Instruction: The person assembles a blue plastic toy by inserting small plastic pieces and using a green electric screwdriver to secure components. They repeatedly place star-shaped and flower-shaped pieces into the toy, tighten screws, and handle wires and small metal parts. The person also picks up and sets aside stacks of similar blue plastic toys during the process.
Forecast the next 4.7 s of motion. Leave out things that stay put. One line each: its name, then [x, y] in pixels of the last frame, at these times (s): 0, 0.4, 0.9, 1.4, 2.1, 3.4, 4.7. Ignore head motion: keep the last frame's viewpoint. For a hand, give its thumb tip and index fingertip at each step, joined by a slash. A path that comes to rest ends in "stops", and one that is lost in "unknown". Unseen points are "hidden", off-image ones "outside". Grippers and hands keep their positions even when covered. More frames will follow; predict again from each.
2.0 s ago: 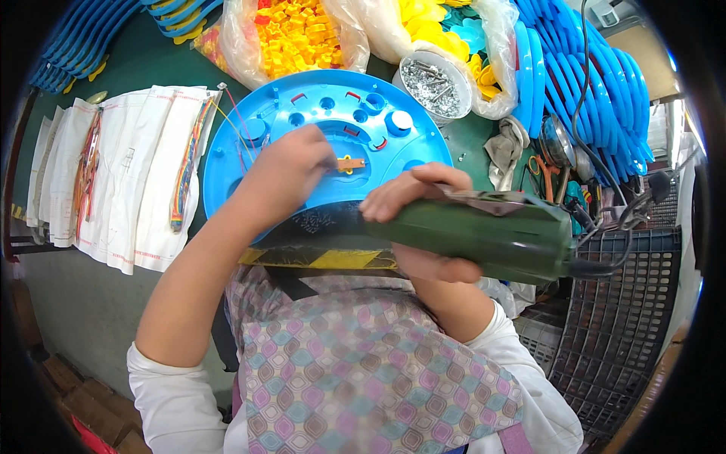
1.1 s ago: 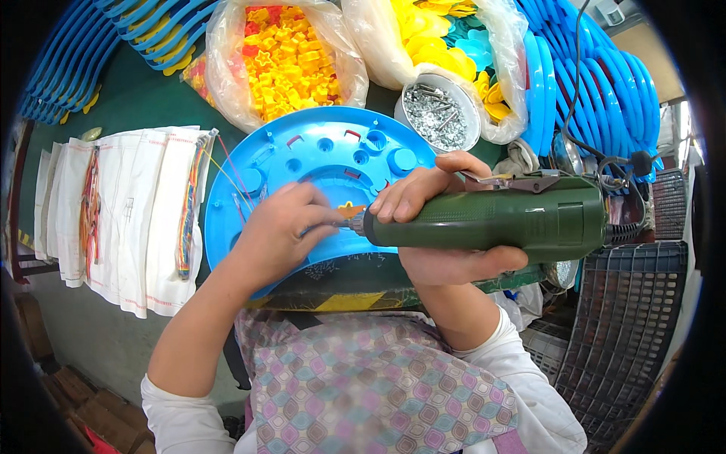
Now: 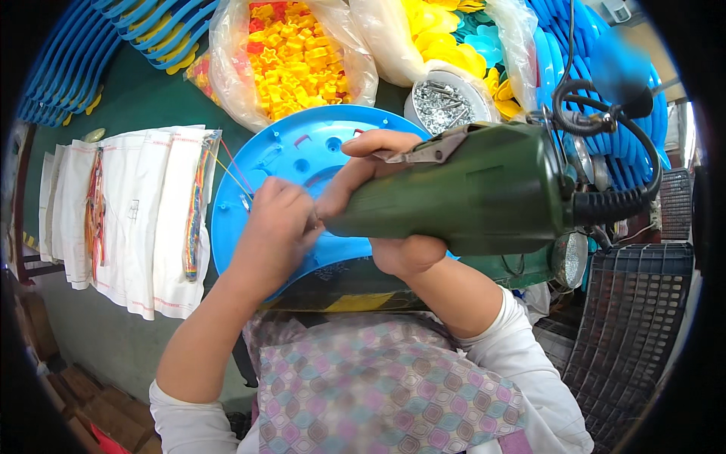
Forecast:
green electric screwdriver: [442, 195] [420, 192] [472, 324] [447, 300] [508, 282] [484, 213] [490, 191]
left hand: [314, 230]/[308, 223] [311, 232]/[312, 218] [330, 290]/[329, 283] [329, 280]/[324, 280] [361, 269]/[360, 256] [336, 216]/[332, 209] [247, 263]/[252, 251]
right hand: [422, 256]/[334, 135] [379, 242]/[315, 134] [457, 378]/[418, 259] [420, 350]/[390, 232] [536, 341]/[483, 219] [457, 281]/[389, 138] [575, 214]/[422, 122]

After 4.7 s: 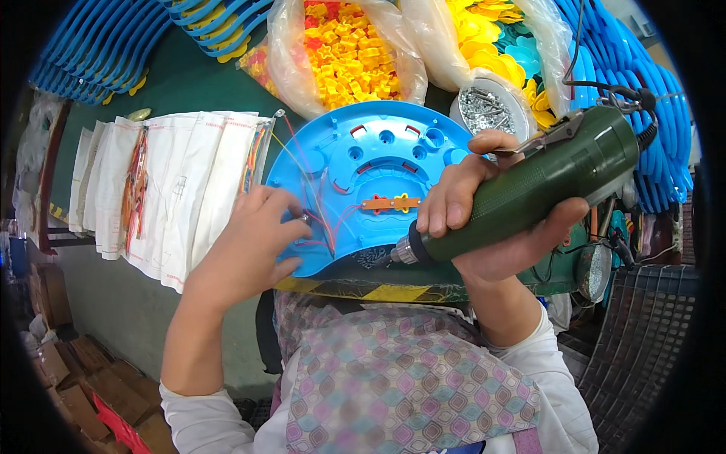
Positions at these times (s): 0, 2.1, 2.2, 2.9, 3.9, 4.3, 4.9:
green electric screwdriver: [528, 187] [599, 202] [603, 205] [587, 229] [574, 239] [570, 225] [525, 227]
small round metal motor: [302, 220] [435, 139] stops
left hand: [292, 245]/[299, 234] [448, 201]/[456, 188] [450, 200]/[458, 187] [454, 231]/[456, 217] [437, 237]/[435, 226] [440, 240]/[435, 232] [355, 237]/[350, 224]
right hand: [599, 213]/[472, 122] [608, 215]/[580, 160] [618, 230]/[589, 163] [619, 277]/[588, 182] [579, 295]/[536, 191] [576, 268]/[492, 183] [572, 316]/[464, 144]

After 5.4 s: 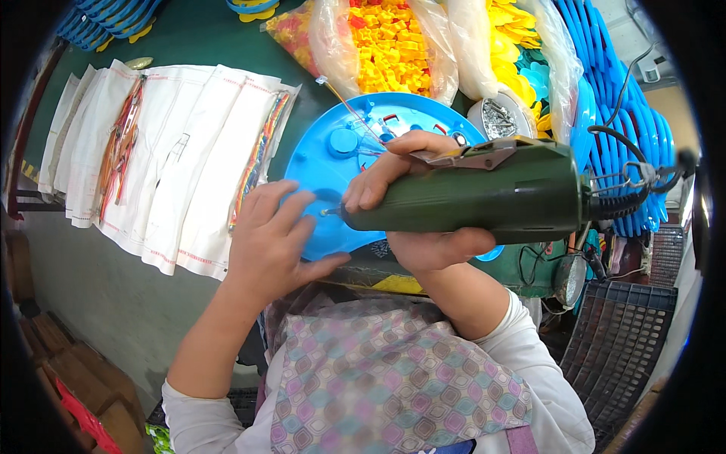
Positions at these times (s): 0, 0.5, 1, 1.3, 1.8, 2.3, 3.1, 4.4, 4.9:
green electric screwdriver: [471, 193] [425, 194] [512, 169] [504, 177] [574, 175] [602, 177] [605, 176] [582, 145] [585, 132]
blue plastic toy panel: [391, 170] [391, 171] [402, 183] stops
small round metal motor: [458, 140] [458, 140] [458, 140] [458, 140] [458, 140] hidden hidden [448, 148] [447, 148]
white woven sack: [168, 161] [168, 161] [168, 161] [158, 153] [164, 136] stops
left hand: [334, 255]/[309, 225] [337, 255]/[317, 226] [231, 219]/[199, 190] [203, 201]/[176, 175] [224, 208]/[214, 178] [477, 122]/[481, 116] [483, 154]/[486, 142] [439, 156]/[440, 145] [431, 154]/[439, 143]
right hand: [505, 258]/[383, 132] [436, 261]/[330, 164] [572, 196]/[477, 109] [563, 205]/[461, 126] [611, 211]/[555, 124] [605, 175]/[588, 144] [619, 210]/[591, 143] [589, 157]/[538, 114] [588, 146]/[530, 93]

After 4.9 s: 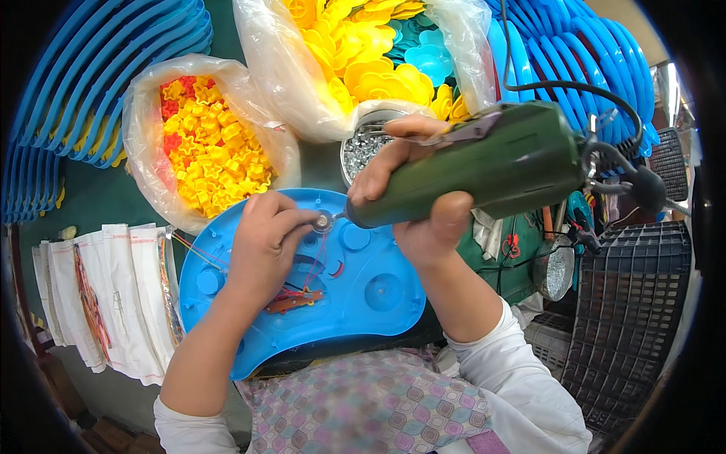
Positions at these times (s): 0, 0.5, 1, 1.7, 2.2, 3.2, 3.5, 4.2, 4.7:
green electric screwdriver: [471, 170] [459, 190] [465, 188] [434, 158] [543, 185] [515, 145] stops
left hand: [309, 232]/[312, 219] [304, 241]/[303, 214] [303, 242]/[295, 221] [307, 235]/[302, 221] [307, 234]/[315, 217] [209, 261]/[217, 246] [215, 277]/[219, 262] [261, 266]/[276, 258] [254, 272]/[238, 259]
right hand: [468, 214]/[380, 121] [495, 239]/[371, 126] [482, 230]/[377, 128] [388, 228]/[313, 140] [570, 184]/[520, 146] [283, 272]/[278, 250] [288, 264]/[290, 234] [281, 252]/[254, 249] [264, 258]/[255, 253]

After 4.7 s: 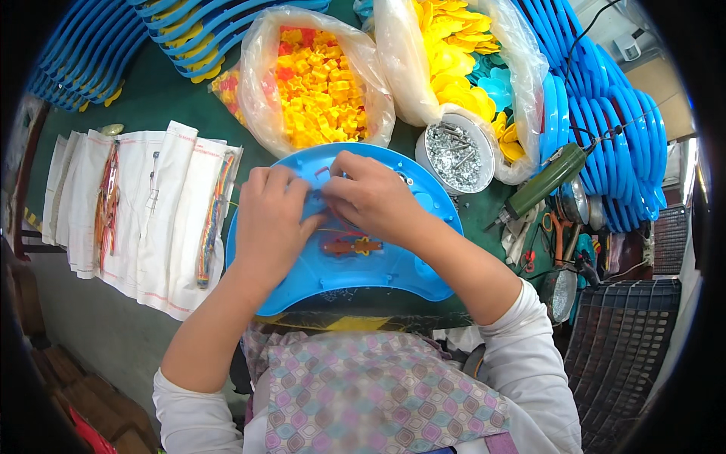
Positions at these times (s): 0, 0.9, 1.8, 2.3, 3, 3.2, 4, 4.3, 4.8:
yellow plastic flower: hidden hidden hidden hidden [458, 92] [478, 89] [257, 268] [268, 272] [289, 293]
teal plastic flower: hidden hidden hidden hidden hidden hidden [482, 77] [426, 242] [439, 271]
left hand: [313, 215]/[307, 196] [337, 209]/[333, 185] [322, 223]/[326, 181] [198, 241]/[198, 212] unknown
right hand: [332, 202]/[328, 194] [355, 183]/[351, 175] [383, 209]/[381, 202] [460, 96]/[469, 89] [465, 107]/[471, 101] [474, 96]/[479, 92] [480, 89]/[479, 79] [420, 257]/[411, 230] [521, 90]/[527, 85]

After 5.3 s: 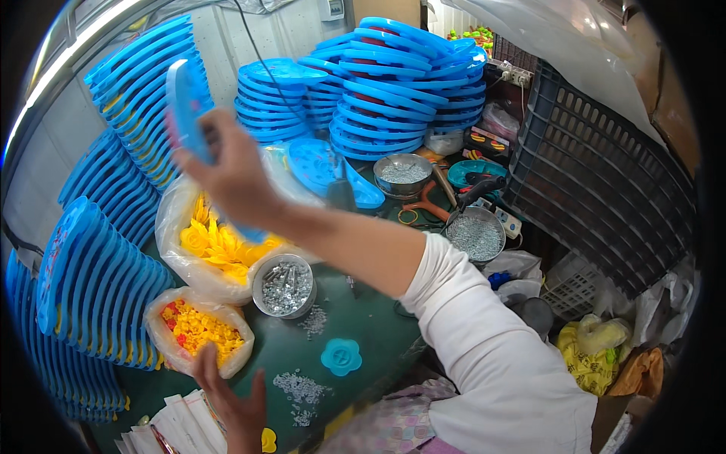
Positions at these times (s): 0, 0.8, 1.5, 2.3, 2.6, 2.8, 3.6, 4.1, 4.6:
blue plastic toy panel: [198, 136] [237, 368] [290, 375] [284, 376] [280, 377] [272, 380] stops
small red plastic star: hidden hidden hidden hidden hidden hidden [262, 379] [293, 391] [289, 392]
small yellow plastic star: hidden hidden hidden hidden hidden hidden [225, 332] [301, 385] [300, 384]
left hand: [252, 376]/[210, 351] [232, 450]/[217, 433] [266, 437]/[244, 430] [275, 424]/[246, 417] [309, 428]/[290, 416] [261, 399]/[249, 391] [270, 387]/[260, 385] [302, 401]/[291, 399] [304, 407]/[291, 399]
right hand: [175, 166]/[197, 144] [301, 339]/[280, 314] [350, 343]/[344, 321] [356, 338]/[331, 301] [321, 336]/[301, 313] [257, 339]/[246, 328] [227, 336]/[218, 328] [311, 383]/[299, 379] [308, 384]/[303, 380]

